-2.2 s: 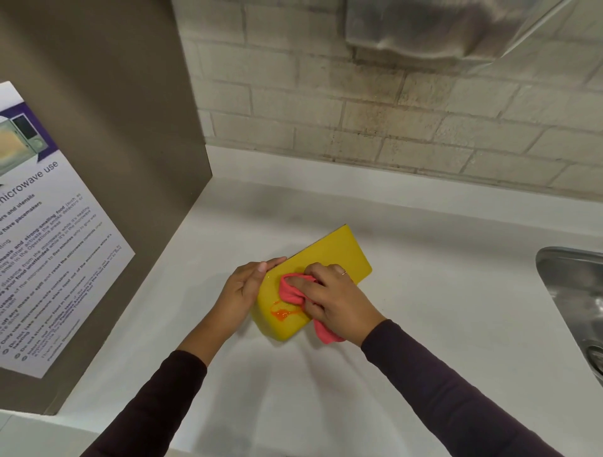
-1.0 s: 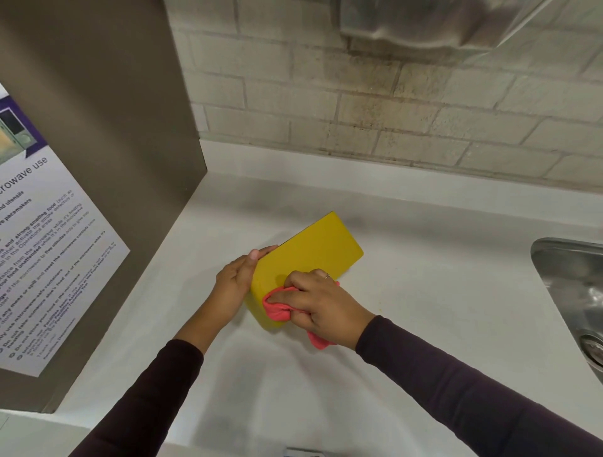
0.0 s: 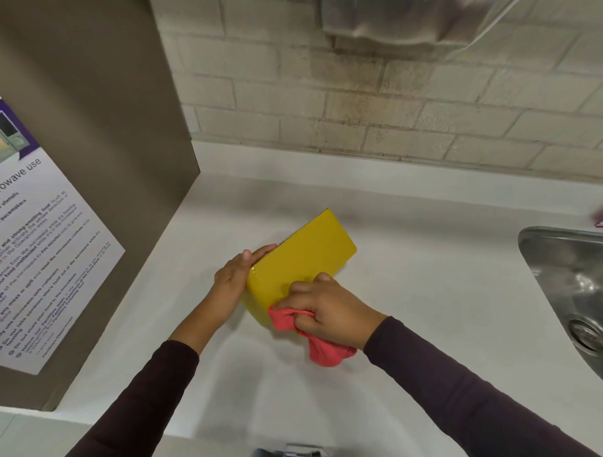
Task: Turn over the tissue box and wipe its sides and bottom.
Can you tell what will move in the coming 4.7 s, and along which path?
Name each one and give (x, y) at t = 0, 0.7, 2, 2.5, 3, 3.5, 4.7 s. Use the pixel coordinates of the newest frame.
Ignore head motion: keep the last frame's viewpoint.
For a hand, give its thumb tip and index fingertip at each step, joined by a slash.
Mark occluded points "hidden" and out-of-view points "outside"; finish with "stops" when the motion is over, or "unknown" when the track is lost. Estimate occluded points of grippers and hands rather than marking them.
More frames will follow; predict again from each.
yellow tissue box: (298, 267) (294, 265) (287, 260) (281, 261) (282, 259) (280, 263) (283, 257)
pink-red cleaning cloth: (313, 337) (356, 324) (339, 238) (322, 230) (324, 241) (314, 237) (316, 242)
left hand: (246, 248)/(277, 245) (306, 222)/(300, 223) (260, 230)/(277, 233) stops
right hand: (290, 312)/(272, 307) (348, 289)/(340, 289) (337, 207)/(335, 199) (327, 243)/(315, 211) (331, 249)/(317, 223) (325, 245)/(307, 213) (325, 246)/(308, 218)

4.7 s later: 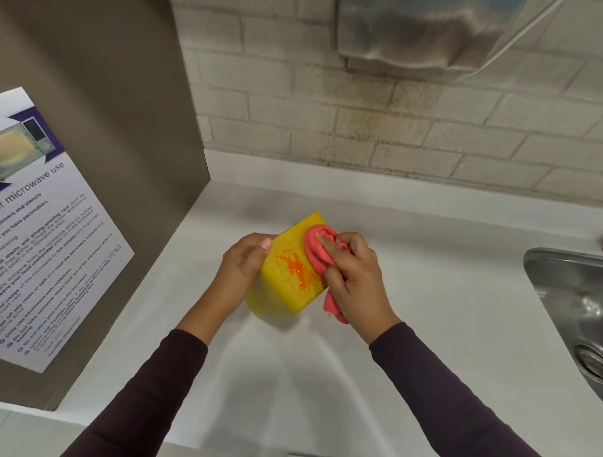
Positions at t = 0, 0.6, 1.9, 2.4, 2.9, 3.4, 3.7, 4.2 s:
pink-red cleaning cloth: (323, 254) (305, 245) (311, 255) (316, 258) (338, 294) (383, 330) (379, 338) (366, 346)
left hand: (267, 238)/(283, 240) (267, 238)/(285, 239) (263, 235)/(279, 238) (267, 238)/(287, 239) (260, 234)/(280, 237) (256, 231)/(275, 239) (251, 226)/(272, 244) (252, 228)/(273, 238)
right hand: (332, 259)/(316, 230) (315, 245)/(297, 214) (312, 245)/(306, 213) (319, 246)/(311, 218) (348, 273)/(329, 259) (382, 288)/(362, 279) (410, 307)/(385, 290) (387, 347)/(380, 335)

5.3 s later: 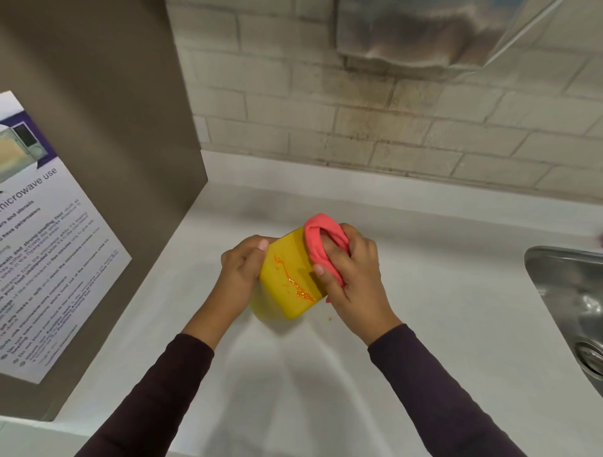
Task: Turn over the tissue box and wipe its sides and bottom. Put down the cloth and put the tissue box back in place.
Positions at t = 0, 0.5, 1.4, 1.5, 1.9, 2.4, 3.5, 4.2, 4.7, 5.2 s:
yellow tissue box: (289, 274) (284, 276) (284, 274) (283, 273) (287, 269) (291, 267) (231, 299) (238, 312) (280, 305) (340, 323)
pink-red cleaning cloth: (325, 245) (297, 243) (304, 250) (291, 256) (309, 261) (323, 278) (280, 348) (278, 379) (342, 370) (409, 409)
left hand: (264, 240)/(287, 244) (264, 238)/(287, 243) (262, 238)/(287, 241) (260, 235)/(283, 243) (260, 234)/(284, 242) (260, 234)/(286, 241) (213, 275)/(222, 259) (205, 332)/(204, 302) (245, 317)/(245, 295) (304, 347)/(311, 302)
right hand: (317, 260)/(314, 231) (300, 257)/(291, 228) (311, 250)/(291, 232) (296, 257)/(278, 238) (316, 259)/(296, 242) (328, 275)/(307, 271) (283, 334)/(283, 326) (277, 352)/(263, 345) (345, 363)/(337, 351) (426, 392)/(420, 379)

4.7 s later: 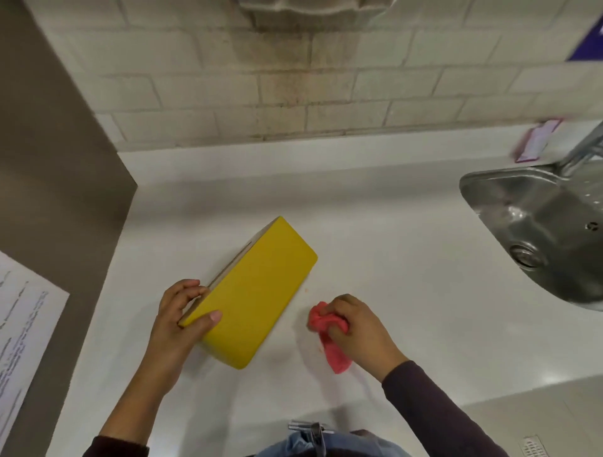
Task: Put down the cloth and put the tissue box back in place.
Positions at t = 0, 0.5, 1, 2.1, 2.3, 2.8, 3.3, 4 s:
yellow tissue box: (253, 292) (316, 291) (315, 287) (342, 282) (342, 282) (322, 277) (355, 204) (414, 169)
pink-red cleaning cloth: (329, 334) (395, 346) (479, 332) (534, 311) stops
left hand: (219, 316)/(213, 293) (288, 325)/(283, 280) (285, 347)/(291, 284) (454, 277)/(458, 273) (368, 286)/(362, 270) (310, 320)/(278, 279) (339, 210)/(319, 188) (401, 177)/(382, 158)
right hand: (330, 326)/(320, 318) (406, 326)/(398, 317) (492, 306)/(492, 294) (462, 288)/(454, 265) (392, 301)/(393, 250) (357, 292)/(355, 253) (383, 205)/(385, 183) (439, 177)/(443, 159)

